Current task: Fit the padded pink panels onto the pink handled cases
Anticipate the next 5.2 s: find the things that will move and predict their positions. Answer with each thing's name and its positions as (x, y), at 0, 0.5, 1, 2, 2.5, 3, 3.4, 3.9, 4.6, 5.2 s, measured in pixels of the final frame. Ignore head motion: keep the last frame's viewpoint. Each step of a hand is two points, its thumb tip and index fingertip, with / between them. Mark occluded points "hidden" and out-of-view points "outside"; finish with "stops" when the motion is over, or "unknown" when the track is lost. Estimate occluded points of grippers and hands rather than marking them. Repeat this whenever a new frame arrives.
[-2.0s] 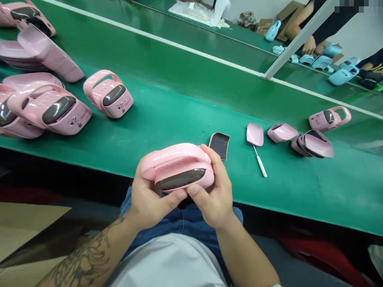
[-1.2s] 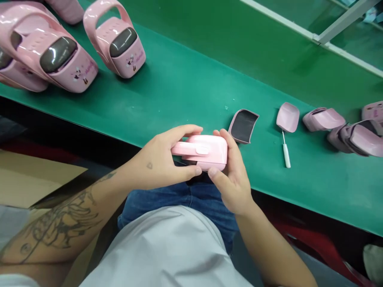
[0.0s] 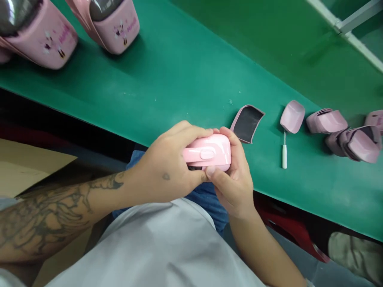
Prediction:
pink handled case: (208, 153) (207, 155) (208, 152) (238, 161) (243, 160) (245, 168) (247, 171) (247, 173) (241, 158) (255, 170)
left hand: (214, 170)/(216, 138) (209, 174)/(211, 141) (199, 175)/(210, 130) (218, 175)/(232, 138) (241, 185)/(255, 139) (244, 195)/(262, 144) (243, 198)/(260, 156) (250, 205)/(266, 155) (263, 179)/(256, 142) (273, 152)/(256, 150)
right hand: (207, 167)/(220, 131) (207, 176)/(216, 131) (215, 168)/(222, 131) (232, 180)/(255, 151) (243, 180)/(247, 154) (246, 181)/(263, 150) (247, 187)/(253, 153) (257, 184)/(246, 165) (251, 177)/(247, 145) (238, 183)/(253, 147)

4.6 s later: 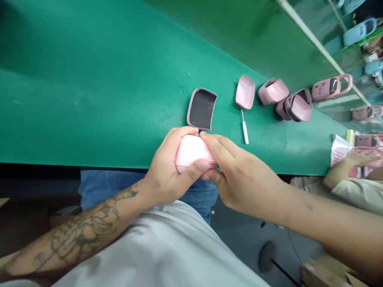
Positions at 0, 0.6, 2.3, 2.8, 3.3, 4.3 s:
pink handled case: (193, 154) (210, 163) (166, 166) hidden (163, 152) (177, 155)
left hand: (215, 173)/(205, 133) (214, 145)/(207, 141) unknown
right hand: (209, 170)/(197, 138) (199, 179)/(203, 140) (249, 195)/(195, 117) unknown

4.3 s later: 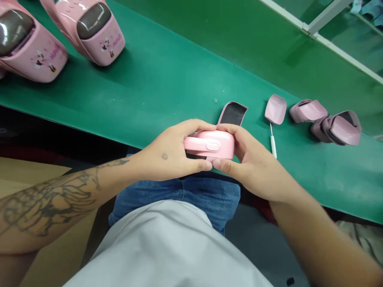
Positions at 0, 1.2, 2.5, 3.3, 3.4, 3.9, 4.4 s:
pink handled case: (212, 146) (208, 148) (239, 156) (238, 154) (238, 153) (239, 155) (234, 154)
left hand: (212, 167)/(219, 133) (209, 161)/(208, 137) (226, 170)/(243, 138) (219, 166)/(238, 132) (225, 169)/(234, 133) (231, 166)/(238, 135) (216, 135)/(227, 137)
right hand: (210, 159)/(213, 131) (208, 163)/(203, 128) (233, 174)/(254, 144) (230, 170)/(254, 144) (234, 170)/(253, 145) (253, 170)/(257, 144) (270, 179)/(240, 136)

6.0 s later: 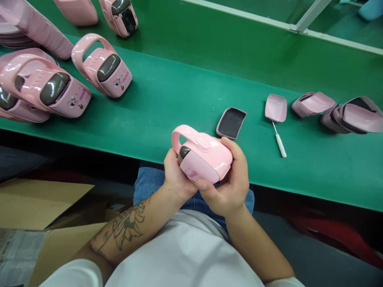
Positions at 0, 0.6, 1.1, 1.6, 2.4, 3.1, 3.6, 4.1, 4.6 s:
pink handled case: (203, 155) (220, 151) (222, 157) (211, 154) (172, 146) (173, 146) (175, 145) (182, 156) (187, 157)
right hand: (195, 182)/(224, 138) (248, 151)/(219, 142) (242, 175)/(233, 138) (206, 173)/(231, 139) (183, 167)/(194, 141) (168, 169)/(177, 143) (188, 140)/(185, 130) (183, 141)/(168, 127) (173, 137)/(171, 132)

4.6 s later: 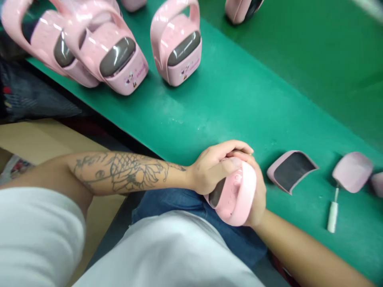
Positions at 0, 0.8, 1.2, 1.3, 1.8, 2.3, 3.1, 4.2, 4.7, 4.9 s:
pink handled case: (233, 191) (252, 210) (255, 210) (298, 207) outside outside stops
pink handled case: (242, 9) (242, 9) (242, 9) (242, 9) (242, 9) (242, 9) (242, 9) (242, 9) outside outside
pink panel with black padding: (292, 171) (292, 171) (292, 171) (292, 171) (292, 171) (291, 165) (291, 175) outside outside outside
left hand: (242, 160)/(255, 155) (216, 182)/(228, 151) (218, 192)/(224, 152) (246, 181)/(255, 133) (295, 85)/(290, 79) outside (270, 186)/(294, 155) outside outside outside
right hand: (233, 169)/(226, 155) (215, 199)/(256, 178) (222, 197)/(252, 178) (246, 184)/(284, 165) (375, 58)/outside (309, 150)/(298, 146) (313, 155)/(297, 153) outside outside/(382, 133) outside

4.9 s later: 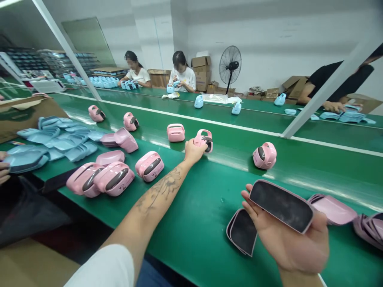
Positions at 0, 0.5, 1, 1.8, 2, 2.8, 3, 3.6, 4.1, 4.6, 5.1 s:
pink handled case: (204, 142) (205, 240) (188, 253) (192, 263) (193, 263) (193, 272) (191, 275) (190, 278) (188, 260) (213, 255) (215, 269)
pink panel with black padding: (281, 206) outside outside outside outside outside outside outside outside outside outside
left hand: (205, 142)/(201, 141) (190, 245)/(208, 228) (185, 264)/(190, 229) outside/(201, 242) outside/(201, 241) outside/(197, 249) outside/(192, 246) outside/(194, 245) (191, 272)/(190, 231) outside/(194, 230) outside/(199, 241)
right hand: (320, 206)/(269, 184) outside/(257, 228) outside/(223, 237) outside/(211, 254) outside/(211, 255) outside/(209, 275) outside outside outside/(207, 262) (236, 285)/(221, 238) outside/(217, 256)

